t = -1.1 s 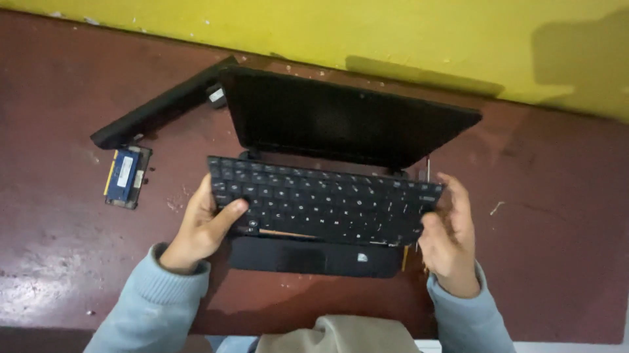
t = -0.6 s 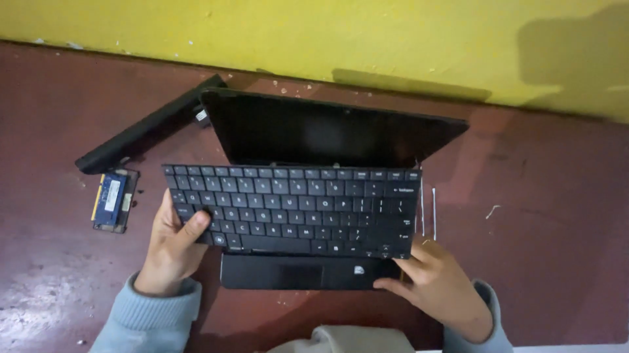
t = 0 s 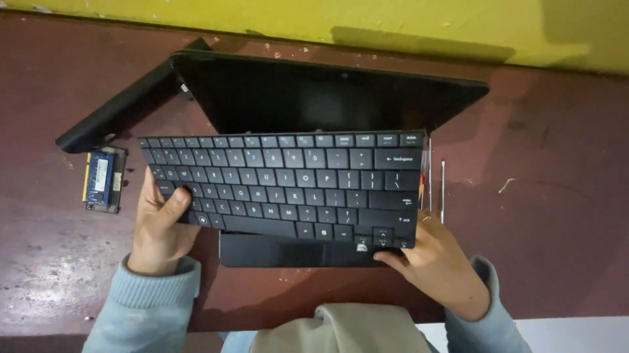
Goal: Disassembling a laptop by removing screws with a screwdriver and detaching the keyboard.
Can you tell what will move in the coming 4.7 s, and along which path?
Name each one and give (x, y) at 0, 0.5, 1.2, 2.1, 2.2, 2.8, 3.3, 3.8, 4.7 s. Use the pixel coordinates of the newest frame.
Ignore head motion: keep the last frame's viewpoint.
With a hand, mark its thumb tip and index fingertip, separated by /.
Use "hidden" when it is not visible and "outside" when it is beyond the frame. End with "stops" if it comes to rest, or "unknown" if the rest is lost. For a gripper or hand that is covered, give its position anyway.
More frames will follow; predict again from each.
black laptop keyboard: (285, 186) (270, 163) (273, 167) (223, 233) (234, 234) (248, 237) stops
left hand: (185, 194)/(179, 156) (170, 185)/(159, 143) (170, 183)/(158, 146) (154, 225)/(153, 198) (166, 229)/(158, 198) (232, 217)/(206, 183) (353, 210)/(340, 206) (347, 210)/(345, 207) (348, 209)/(349, 209)
right hand: (376, 253)/(380, 226) (381, 221)/(394, 217) (368, 212)/(372, 199) (375, 210)/(375, 198) (373, 209)/(371, 197) (363, 209)/(360, 196) (359, 206)/(359, 199) (360, 205)/(359, 199) (361, 204)/(354, 199)

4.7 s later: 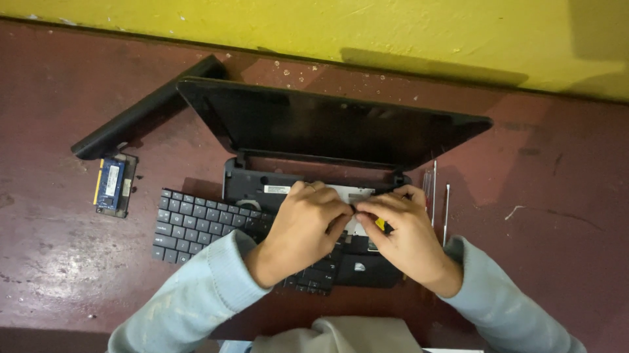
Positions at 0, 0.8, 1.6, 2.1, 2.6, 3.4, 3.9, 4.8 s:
left hand: (347, 219)/(348, 219) (352, 219)/(344, 220) (353, 218)/(346, 221) (353, 218)/(346, 220) (349, 218)/(346, 218) (353, 219)/(347, 206) (355, 219)/(349, 205) (355, 215)/(349, 201)
right hand: (361, 214)/(354, 209) (360, 218)/(356, 210) (363, 218)/(355, 207) (362, 219)/(354, 207) (360, 219)/(350, 204) (359, 210)/(353, 205) (371, 208)/(367, 202) (359, 214)/(361, 206)

